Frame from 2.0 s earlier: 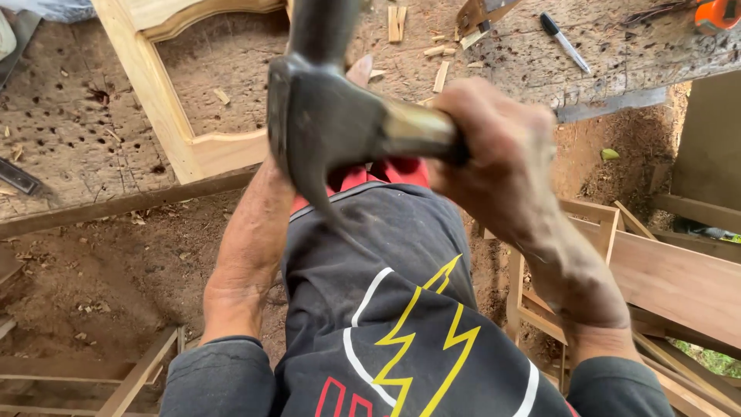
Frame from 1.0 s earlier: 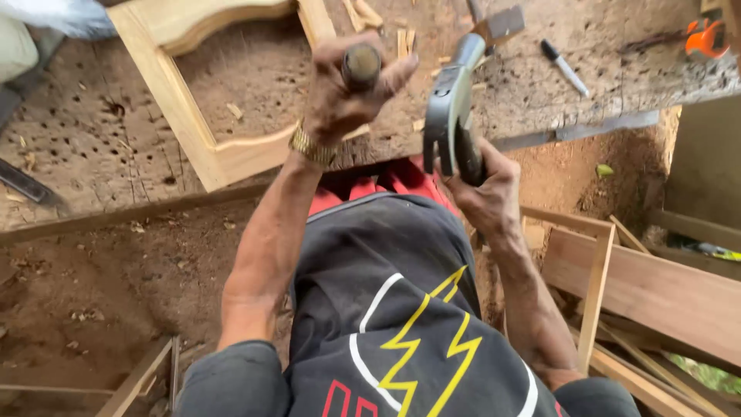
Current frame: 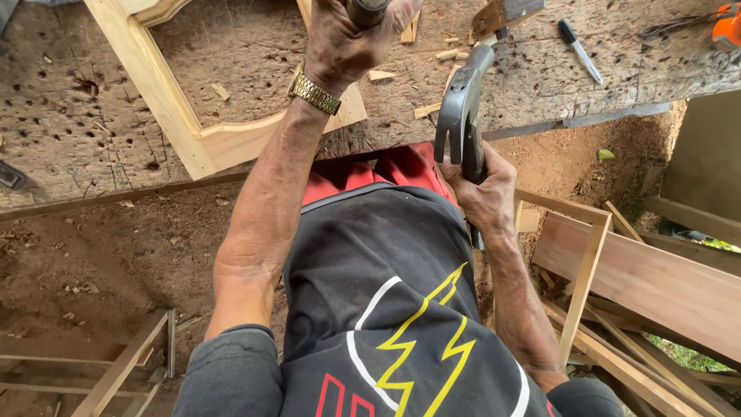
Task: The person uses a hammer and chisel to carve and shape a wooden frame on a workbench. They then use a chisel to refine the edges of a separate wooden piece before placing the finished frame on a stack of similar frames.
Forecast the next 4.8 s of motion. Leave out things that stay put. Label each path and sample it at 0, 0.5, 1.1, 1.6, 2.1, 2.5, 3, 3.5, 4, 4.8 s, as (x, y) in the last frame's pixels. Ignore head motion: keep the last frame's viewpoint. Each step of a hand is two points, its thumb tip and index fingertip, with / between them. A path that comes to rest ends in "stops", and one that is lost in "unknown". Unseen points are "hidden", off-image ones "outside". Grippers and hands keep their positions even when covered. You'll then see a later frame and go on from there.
claw hammer: (467, 133) (450, 102) (390, 99) (470, 77) (492, 103) (468, 102) (462, 101) (390, 98) (403, 100) (415, 136)
wood-handled chisel: (366, 12) (346, 36) (325, 60) (311, 58) (362, 20) (377, 36) (375, 46) (321, 61) (334, 63) (359, 65)
left hand: (419, 10)/outside (387, 46)/(367, 65) (380, 50)/(363, 65) (350, 31)/(345, 52) (406, 12)/(386, 36) (421, 29)/(396, 51) (415, 37)/(398, 57) (369, 37)/(356, 57) (388, 63)/(371, 90) (404, 51)/(391, 70)
right hand: (440, 161)/(454, 160) (444, 110)/(489, 105) (431, 100)/(437, 85) (449, 109)/(464, 101) (458, 132)/(480, 142) (442, 132)/(455, 130) (443, 125)/(455, 124) (422, 94)/(431, 71) (431, 116)/(433, 105) (459, 122)/(465, 110)

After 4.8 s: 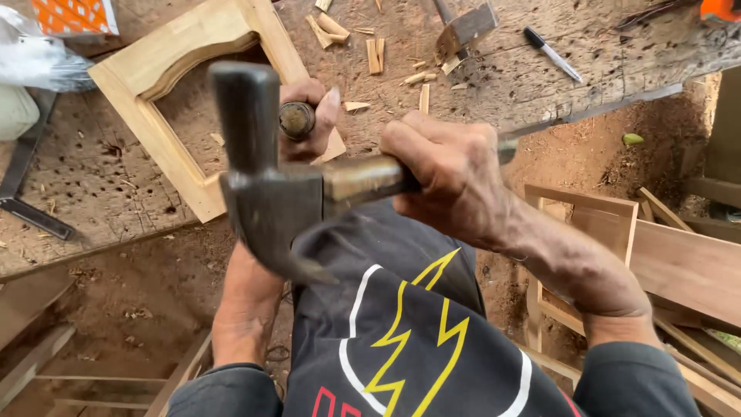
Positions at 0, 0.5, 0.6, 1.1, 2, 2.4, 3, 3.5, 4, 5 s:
claw hammer: (353, 181) (359, 146) (367, 157) (359, 160) (424, 120) (395, 125) (387, 123) (355, 127) (328, 180) (397, 115)
wood-handled chisel: (295, 120) (301, 121) (300, 117) (297, 97) (293, 61) (301, 71) (296, 86) (305, 94) (277, 126) (284, 92)
left hand: (336, 97)/(329, 116) (334, 105)/(330, 125) (333, 108)/(326, 127) (324, 95)/(314, 102) (336, 51)/(321, 72) (344, 63)/(315, 90) (336, 84)/(324, 91) (343, 76)/(333, 93) (323, 80)/(307, 101) (325, 85)/(322, 96)
right hand: (396, 157)/(395, 147) (387, 140)/(392, 140) (391, 145)/(394, 141) (390, 160)/(392, 148) (419, 149)/(428, 144) (389, 149)/(413, 150) (385, 136)/(402, 135) (389, 138)/(394, 131) (377, 160)/(375, 144) (386, 136)/(410, 131)

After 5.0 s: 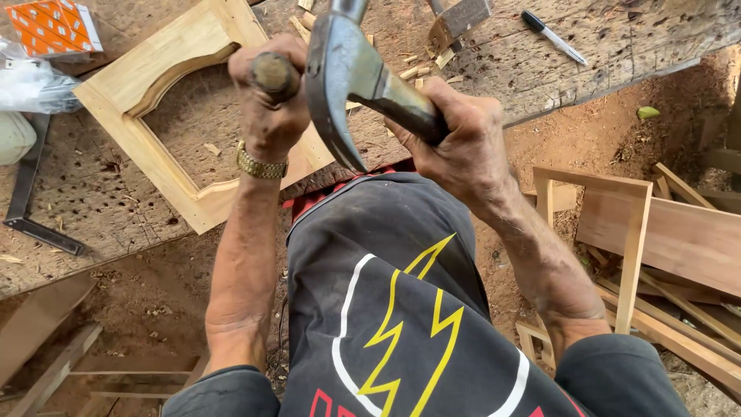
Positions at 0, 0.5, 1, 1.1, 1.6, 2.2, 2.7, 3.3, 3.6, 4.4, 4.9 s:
claw hammer: (394, 98) (369, 114) (361, 115) (362, 115) (363, 113) (345, 126) (332, 167) (338, 173) (343, 155) (344, 147) (327, 153)
wood-handled chisel: (274, 76) hidden hidden hidden hidden (296, 91) (275, 128) (272, 137) hidden hidden hidden
left hand: (317, 67)/(315, 80) (346, 69)/(340, 73) (356, 65)/(336, 79) (356, 66)/(335, 81) (344, 89)/(326, 84) (341, 91)/(327, 105) (327, 99)/(309, 119) (324, 98)/(309, 120) (322, 108)/(308, 125) (319, 96)/(307, 108) (334, 95)/(309, 111)
right hand: (383, 121)/(409, 115) (371, 131)/(401, 123) (365, 132)/(393, 127) (365, 131)/(392, 125) (369, 130)/(396, 121) (387, 138)/(389, 124) (381, 159)/(376, 142) (378, 159)/(377, 147) (381, 149)/(379, 136) (373, 154)/(384, 146) (359, 153)/(367, 146)

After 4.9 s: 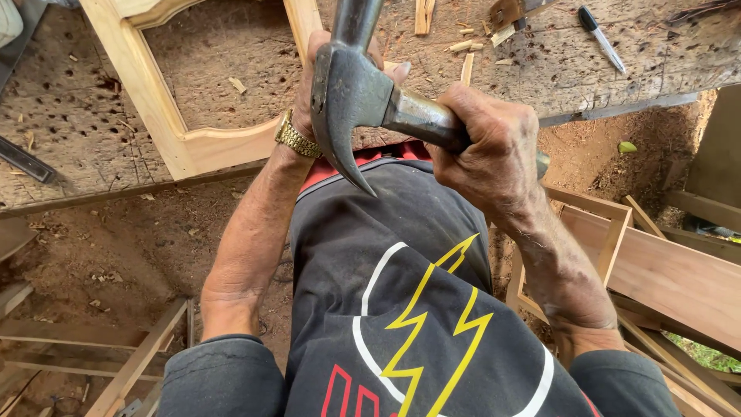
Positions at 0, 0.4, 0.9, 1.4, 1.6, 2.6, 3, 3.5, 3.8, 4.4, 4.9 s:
claw hammer: (411, 116) (394, 119) (401, 146) (418, 131) (407, 152) (425, 132) (441, 90) (518, 101) stops
wood-handled chisel: hidden (344, 80) (336, 91) (327, 105) (324, 110) (351, 99) (318, 67) (422, 111) (510, 133) (506, 136) (474, 155)
pale wooden frame with arched opening: (218, 60) (218, 60) (218, 60) (218, 60) (218, 60) (218, 60) (218, 60) (218, 60) (218, 60) (265, 98) (315, 163)
left hand: (405, 68)/(375, 80) (385, 78)/(363, 90) (398, 74)/(375, 91) (382, 96)/(366, 112) (374, 100)/(358, 115) (394, 90)/(383, 111) (340, 35)/(334, 49) (441, 109)/(424, 109) (507, 197)/(499, 149) (353, 139)/(319, 119) (344, 229)/(335, 188)
right hand: (428, 126)/(443, 118) (423, 128)/(434, 119) (438, 151)/(443, 134) (436, 141)/(441, 131) (435, 150)/(439, 139) (440, 141)/(445, 125) (439, 128)/(450, 120) (460, 99)/(471, 89) (517, 111)/(482, 110) (484, 160)/(492, 149) (470, 170)/(456, 149)

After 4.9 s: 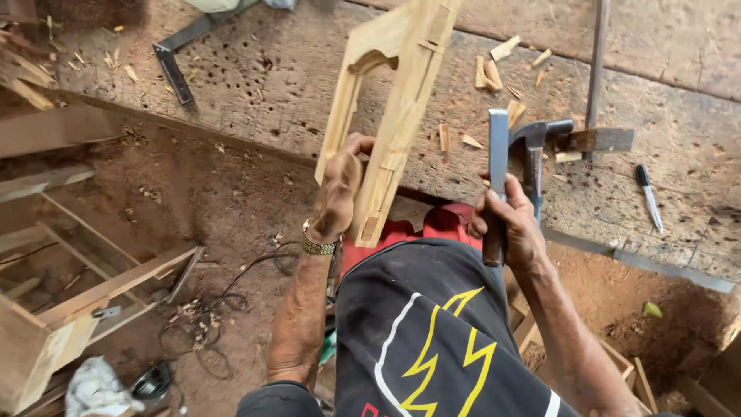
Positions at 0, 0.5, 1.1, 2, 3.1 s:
wood-handled chisel: (497, 185) (455, 202) (197, 117) (146, 47) (143, 117)
pale wooden frame with arched opening: (382, 116) (120, 204) (108, 108) outside (58, 6)
left hand: (378, 167)/(385, 146) (264, 271)/(242, 213) (172, 113)/(181, 128) (88, 60)/(78, 67) (116, 59)/(99, 14)
right hand: (488, 194)/(486, 176) (430, 217)/(459, 205) (203, 136)/(207, 124) (140, 73)/(159, 55) (123, 134)/(146, 126)

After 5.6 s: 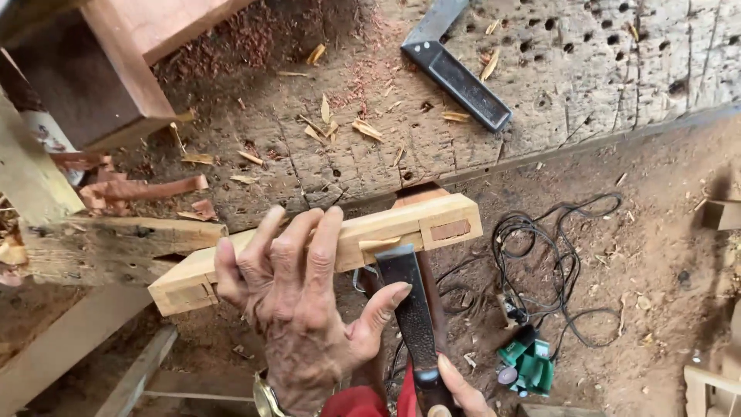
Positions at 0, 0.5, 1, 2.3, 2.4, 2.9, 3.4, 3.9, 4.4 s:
wood-handled chisel: (420, 342) (427, 335) (422, 337) (428, 337) (431, 339) (470, 330) (433, 326) (431, 328) (424, 335)
pale wooden frame with arched opening: (318, 253) (320, 260) (325, 259) (318, 257) (323, 259) (327, 253) (332, 239) (333, 233) (333, 245)
left hand: (414, 287)/(335, 217) (426, 280)/(351, 228) (421, 276)/(350, 233) (412, 267)/(346, 224) (413, 270)/(346, 224) (417, 305)/(332, 201) (421, 280)/(344, 198) (421, 272)/(349, 200) (413, 267)/(351, 215)
right hand: (446, 371)/(429, 359) (448, 366)/(421, 380) (443, 360)/(415, 366) (455, 361)/(438, 391) (456, 365)/(436, 388) (504, 392)/(466, 370) (457, 398)/(463, 348) (444, 394)/(458, 352) (452, 367)/(425, 371)

